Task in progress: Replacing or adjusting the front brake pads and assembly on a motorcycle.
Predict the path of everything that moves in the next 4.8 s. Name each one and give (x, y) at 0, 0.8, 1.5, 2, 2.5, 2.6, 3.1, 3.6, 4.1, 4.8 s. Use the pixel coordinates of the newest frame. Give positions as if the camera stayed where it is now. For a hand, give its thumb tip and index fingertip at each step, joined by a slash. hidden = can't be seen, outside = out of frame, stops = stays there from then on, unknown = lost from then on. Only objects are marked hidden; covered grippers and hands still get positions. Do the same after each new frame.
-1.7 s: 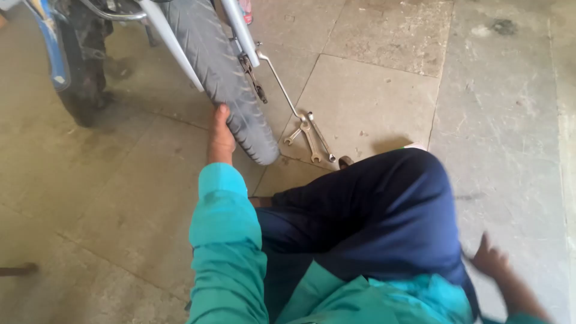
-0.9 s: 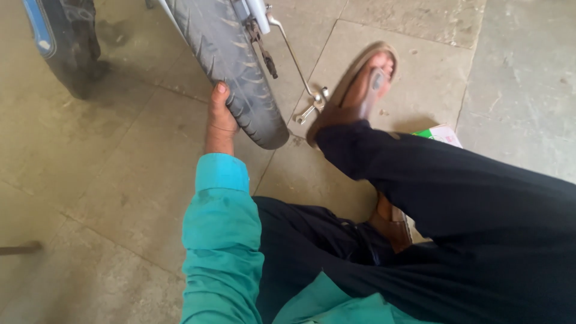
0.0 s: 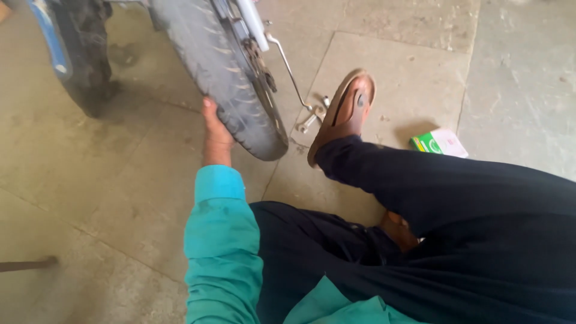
long offset ring spanner: (289, 72) (289, 72) (289, 72) (241, 43) (266, 102) (269, 103) (269, 109) (249, 85) (271, 92) (289, 102)
motorcycle front wheel: (229, 72) (224, 72) (224, 106) (239, 154) (230, 142) (228, 139) (221, 129) (216, 117) (228, 130) (241, 156)
left hand: (204, 100)/(225, 91) (205, 102)/(221, 95) (206, 145)/(223, 134) (224, 216)/(240, 197) unknown
right hand: (488, 258)/(510, 234) (508, 160)/(528, 134) (326, 86)/(323, 71) (263, 69)/(263, 52) (263, 72)/(266, 85) (264, 74)/(266, 87) (268, 98)/(277, 72) (264, 116)/(294, 77) (284, 130)/(309, 99) (301, 133)/(307, 127)

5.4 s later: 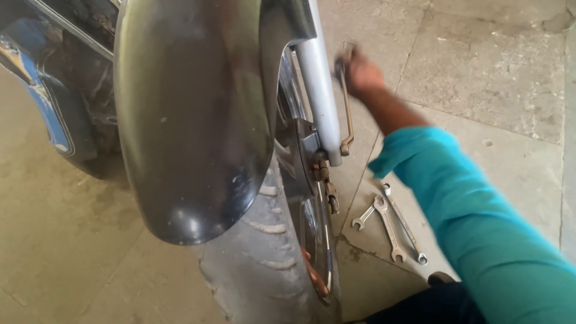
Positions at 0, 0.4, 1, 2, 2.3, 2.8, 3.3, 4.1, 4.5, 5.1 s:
long offset ring spanner: (347, 101) (356, 79) (358, 134) (344, 82) (346, 183) (339, 105) (394, 110) (331, 209) (370, 201) (379, 109)
right hand: (336, 77)/(342, 66) (368, 81)/(353, 73) (358, 143)/(354, 148) (364, 98)/(339, 92) (350, 199)/(334, 193) (358, 104)/(352, 113) (404, 117)/(389, 117) (356, 201)/(346, 226) (357, 200)/(342, 222) (386, 112)/(370, 126)

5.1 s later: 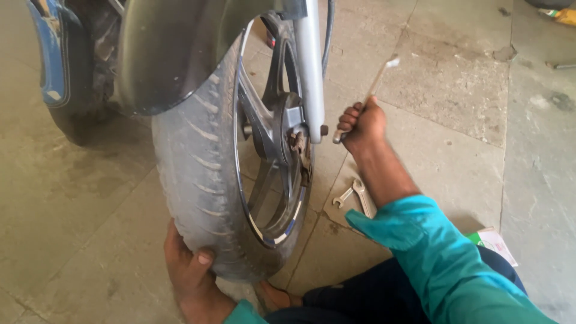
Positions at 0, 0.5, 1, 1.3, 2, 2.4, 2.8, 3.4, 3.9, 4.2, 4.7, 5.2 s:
long offset ring spanner: (370, 95) (353, 64) (338, 74) (328, 184) (361, 62) (364, 104) (347, 103) (341, 100) (351, 102) (337, 121) (351, 178) (313, 221)
motorcycle front wheel: (234, 153) (233, 149) (235, 148) (236, 148) (237, 149) (235, 152) (240, 149) (235, 150) (236, 154) (237, 155) (229, 134) (229, 134)
left hand: (202, 252)/(192, 200) (204, 255)/(192, 199) (203, 253)/(191, 198) (204, 250)/(190, 198) (207, 252)/(196, 198) (207, 254)/(194, 198) (208, 255)/(194, 200) (204, 256)/(194, 198) (206, 252)/(194, 198) (214, 250)/(157, 223) (313, 179)/(307, 161) (304, 181)/(290, 171)
right hand: (375, 99)/(361, 108) (364, 85)/(334, 95) (364, 93)/(337, 98) (366, 126)/(343, 110) (366, 86)/(342, 100) (350, 117)/(349, 135) (334, 126)/(334, 134) (336, 132)/(334, 123) (338, 132)/(340, 124) (334, 133)/(334, 142) (342, 185)/(344, 192) (313, 219)/(318, 229)

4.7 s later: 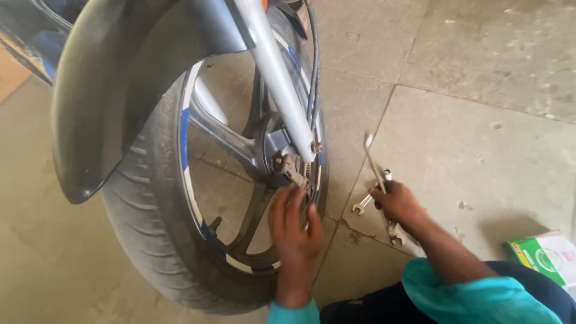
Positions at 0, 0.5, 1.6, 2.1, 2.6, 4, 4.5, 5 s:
long offset ring spanner: (380, 180) (349, 221) (343, 218) (355, 206) (372, 162) (378, 167) (354, 172) (358, 186)
left hand: (310, 205)/(300, 188) (314, 197)/(300, 186) (334, 217)/(304, 194) (332, 219)/(300, 196) (303, 204)/(291, 191) (284, 210)/(278, 196) (289, 208)/(282, 195) (297, 208)/(287, 196)
right hand: (371, 187)/(376, 193) (349, 219)/(356, 228) (340, 186)/(357, 189) (358, 216)/(355, 221) (369, 189)/(349, 201) (361, 190)/(338, 207) (345, 192)/(328, 216) (356, 190)/(349, 201)

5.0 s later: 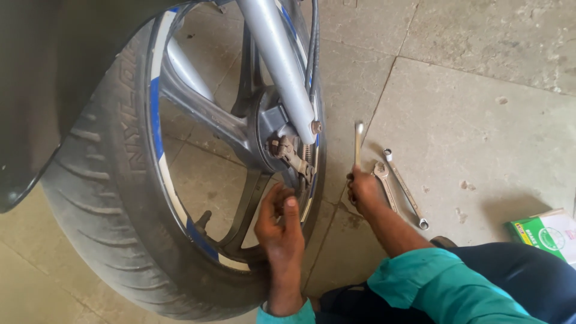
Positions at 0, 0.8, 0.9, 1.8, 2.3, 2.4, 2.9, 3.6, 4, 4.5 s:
long offset ring spanner: (357, 164) (315, 190) (315, 190) (315, 190) (315, 190) (318, 185) (335, 187) (228, 237) (248, 204) (253, 209)
small rusty axle nut: (316, 127) (317, 130) (315, 129) (395, 150) (424, 158) stops
left hand: (292, 199)/(280, 184) (306, 201)/(293, 186) (308, 202)/(294, 185) (305, 198)/(291, 182) (306, 197)/(295, 182) (306, 197)/(295, 182) (308, 200)/(295, 184) (273, 227)/(271, 215) (274, 237)/(272, 223) (274, 236)/(271, 222)
right hand: (355, 166)/(348, 178) (320, 127)/(327, 122) (325, 129)/(331, 113) (426, 140)/(436, 134) (355, 163)/(366, 160) (342, 170)/(355, 179) (378, 143)/(372, 148) (347, 182)/(327, 198) (346, 183)/(325, 201) (342, 189)/(321, 209)

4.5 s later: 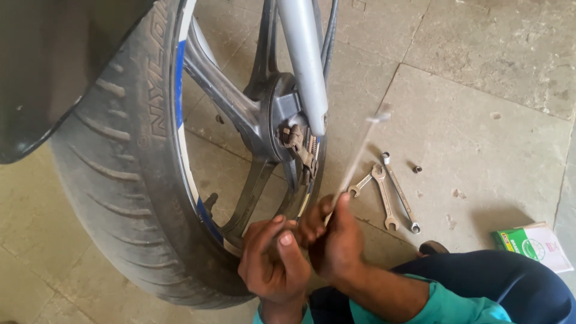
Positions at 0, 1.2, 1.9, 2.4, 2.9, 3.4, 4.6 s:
long offset ring spanner: (348, 176) (339, 197) hidden outside outside outside outside
motorcycle front wheel: (203, 148) (203, 148) (211, 151) (374, 166) (405, 98) (386, 102) (369, 83)
steel axle bolt: hidden hidden hidden (235, 208) (235, 208) (335, 170) (333, 166)
left hand: (281, 230)/(278, 216) (120, 292)/(112, 268) (138, 252)/(176, 204) outside/(358, 250) (318, 234)/(289, 209) (332, 166)/(311, 157) (299, 226)/(288, 218)
right hand: (345, 191)/(322, 209) (343, 190)/(326, 213) (337, 198)/(322, 226) outside/(570, 269) outside outside/(563, 176) (395, 192)/(391, 188)

